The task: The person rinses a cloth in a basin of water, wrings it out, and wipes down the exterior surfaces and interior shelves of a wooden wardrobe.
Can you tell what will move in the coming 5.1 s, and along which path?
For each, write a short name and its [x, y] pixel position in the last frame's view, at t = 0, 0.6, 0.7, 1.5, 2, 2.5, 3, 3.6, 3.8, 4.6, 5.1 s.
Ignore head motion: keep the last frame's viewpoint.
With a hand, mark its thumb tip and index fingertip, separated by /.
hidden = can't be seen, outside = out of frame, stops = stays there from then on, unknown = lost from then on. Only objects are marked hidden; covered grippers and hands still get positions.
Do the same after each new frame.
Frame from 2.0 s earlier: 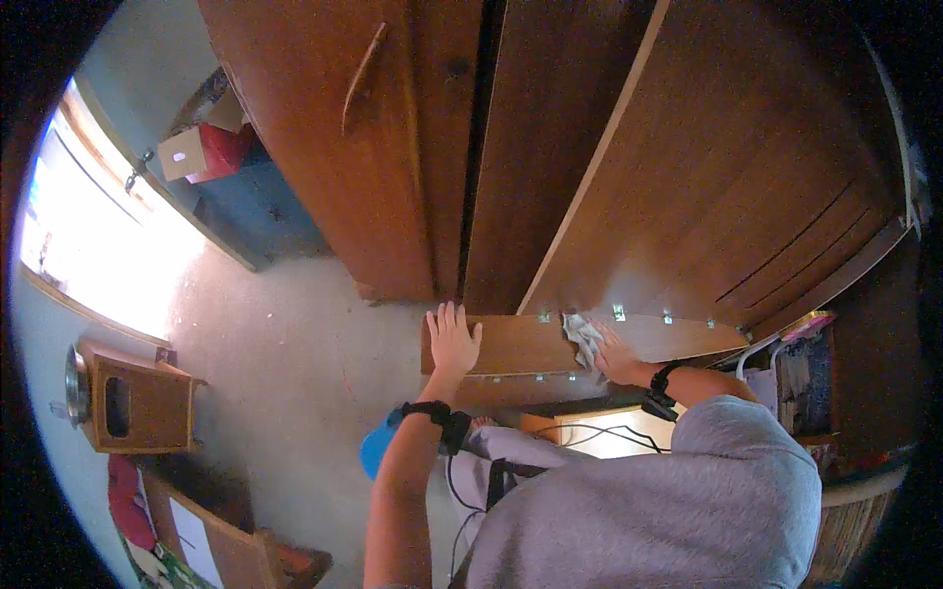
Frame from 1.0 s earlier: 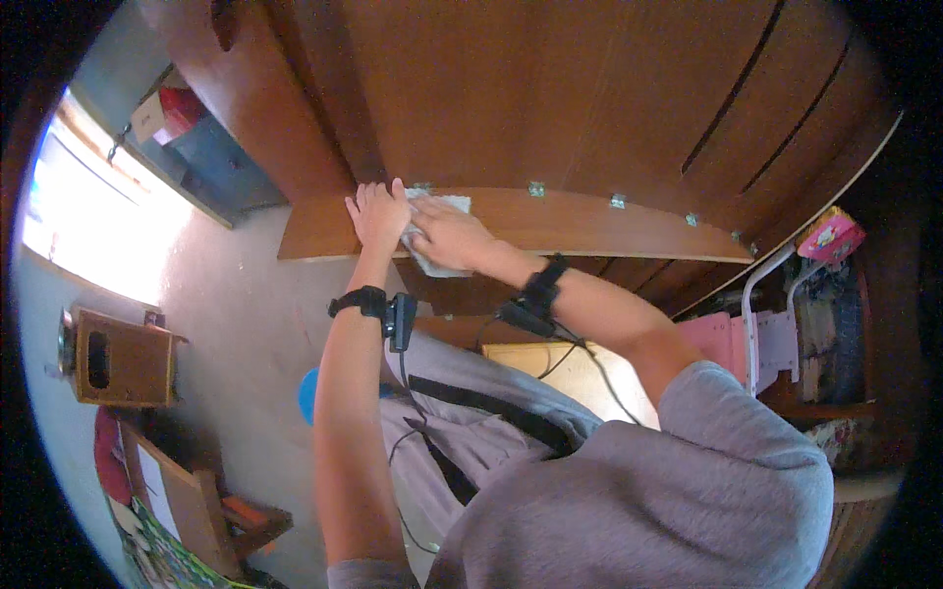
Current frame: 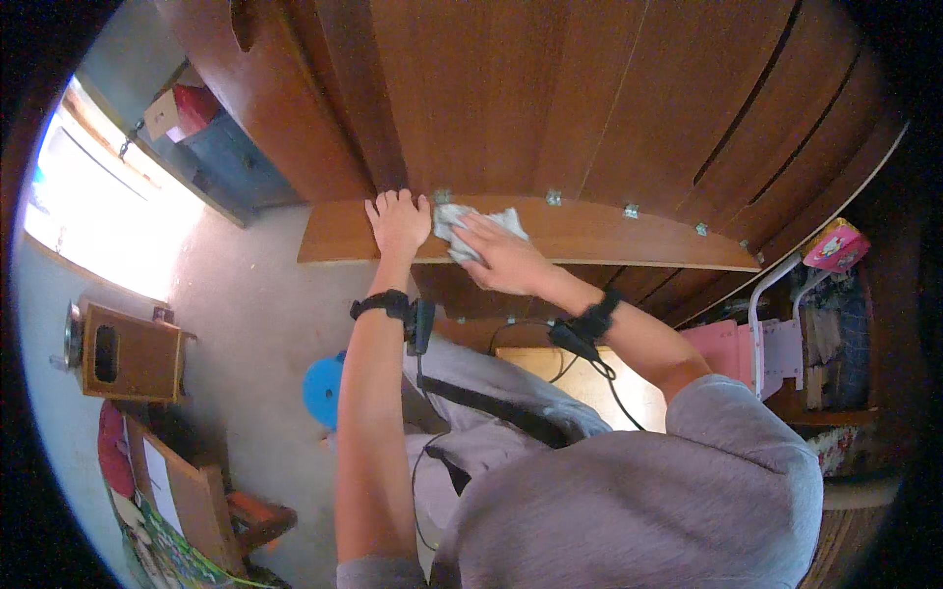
light gray cleaning cloth: [477, 231] [663, 250] [726, 246] [659, 17] [621, 3] outside hidden outside hidden outside hidden
right hand: [479, 263]/[469, 227] [680, 248]/[676, 231] [741, 251]/[731, 234] [630, 29]/outside [586, 1]/outside [597, 1]/outside unknown

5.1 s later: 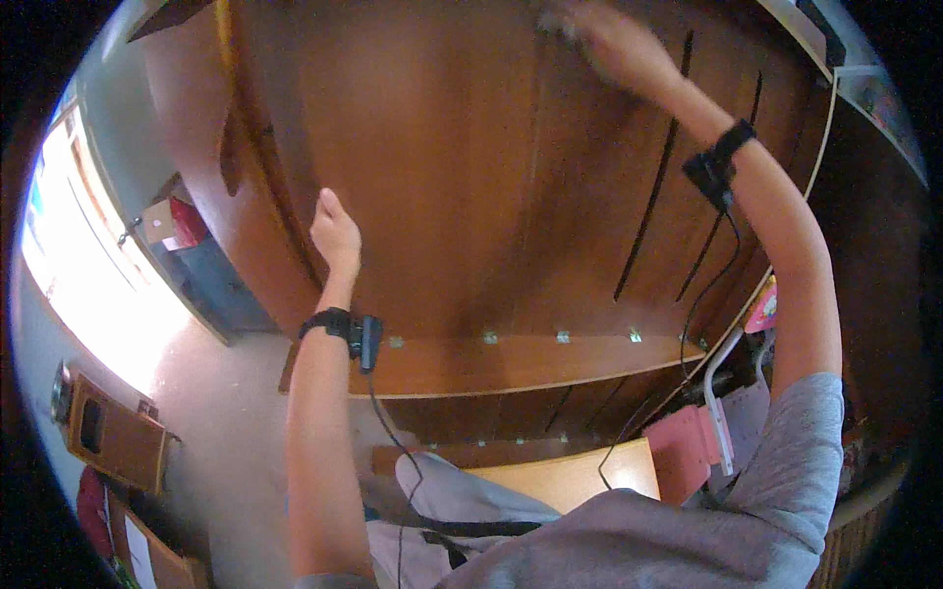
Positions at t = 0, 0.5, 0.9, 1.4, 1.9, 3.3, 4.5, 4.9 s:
light gray cleaning cloth: [563, 19] [438, 274] [363, 1] [758, 78] [608, 23] [694, 255] [701, 119] [692, 192]
left hand: [327, 189]/[328, 192] [335, 189]/[342, 194] [338, 191]/[345, 197] [329, 193]/[330, 196] [325, 194]/[326, 198] [320, 192]/[323, 195] [307, 195]/[308, 200] [301, 190]/[303, 202]
right hand: [578, 53]/[554, 25] [450, 281]/[424, 285] [389, 19]/[351, 9] [742, 69]/[745, 35] [600, 43]/[588, 11] [677, 267]/[687, 239] [700, 159]/[685, 120] [675, 221]/[674, 191]

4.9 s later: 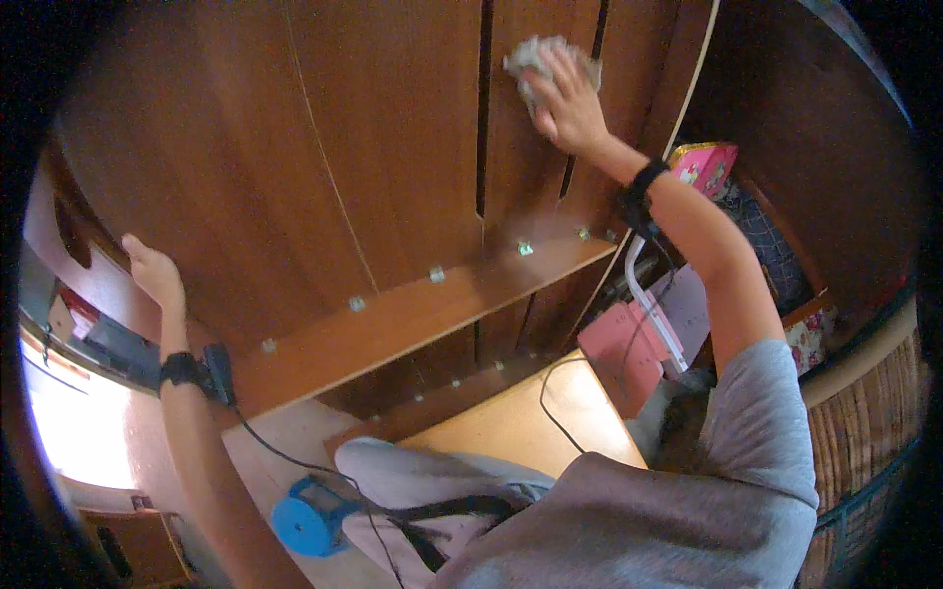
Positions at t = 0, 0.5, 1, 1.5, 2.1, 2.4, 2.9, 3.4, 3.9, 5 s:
light gray cleaning cloth: [548, 69] [543, 243] [483, 291] [469, 300] [428, 306] [363, 334] [248, 394] [318, 371] [548, 268] outside
left hand: [128, 237]/[142, 243] [122, 237]/[138, 245] [122, 237]/[133, 245] [126, 236]/[129, 240] [213, 368]/[201, 378] [196, 386]/[192, 402] [181, 391]/[192, 397] [187, 387]/[195, 398] [195, 385]/[187, 395] [213, 356]/[205, 362]
right hand: [535, 107]/[523, 73] [568, 257]/[547, 246] [484, 316]/[472, 300] [476, 327]/[459, 307] [444, 334]/[417, 309] [379, 368]/[355, 339] [259, 424]/[240, 407] [330, 388]/[306, 374] [553, 278]/[539, 255] outside

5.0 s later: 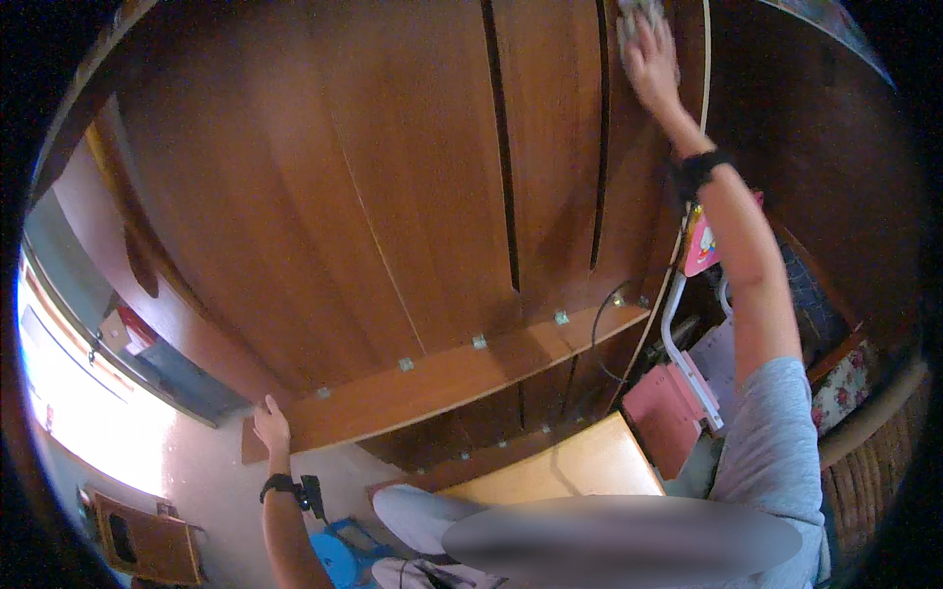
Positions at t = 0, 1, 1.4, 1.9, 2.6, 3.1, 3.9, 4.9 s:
light gray cleaning cloth: [642, 27] [628, 188] [642, 49] [463, 25] outside [243, 102] [427, 76] [490, 346]
left hand: [269, 396]/[259, 400] [225, 301]/[216, 308] [226, 303]/[217, 308] [228, 299]/[221, 306] [239, 291]/[234, 297] [245, 286]/[238, 292] [233, 288]/[226, 292] [223, 284]/[215, 290]
right hand: [629, 50]/[633, 18] [613, 212]/[625, 180] [630, 75]/[645, 42] [434, 54]/[420, 19] outside [245, 135]/[214, 110] [445, 75]/[406, 50] [509, 358]/[484, 352]

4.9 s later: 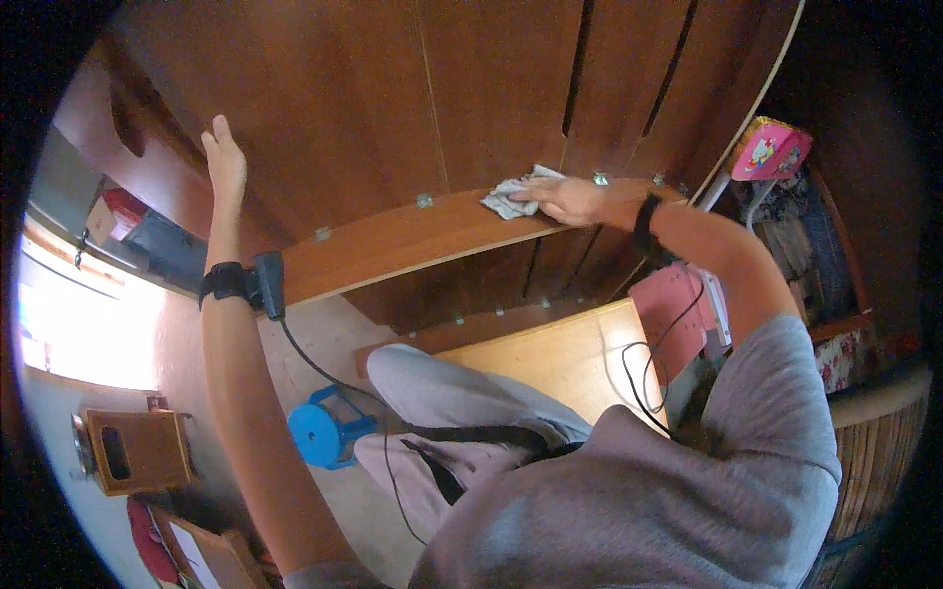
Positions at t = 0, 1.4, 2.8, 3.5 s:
light gray cleaning cloth: [520, 193] [341, 260] [629, 188] [421, 228]
left hand: [218, 115]/[207, 130] [234, 282]/[239, 291] [237, 288]/[222, 277] [270, 271]/[260, 253]
right hand: [539, 209]/[512, 199] [346, 283]/[327, 268] [630, 206]/[620, 186] [439, 250]/[415, 228]

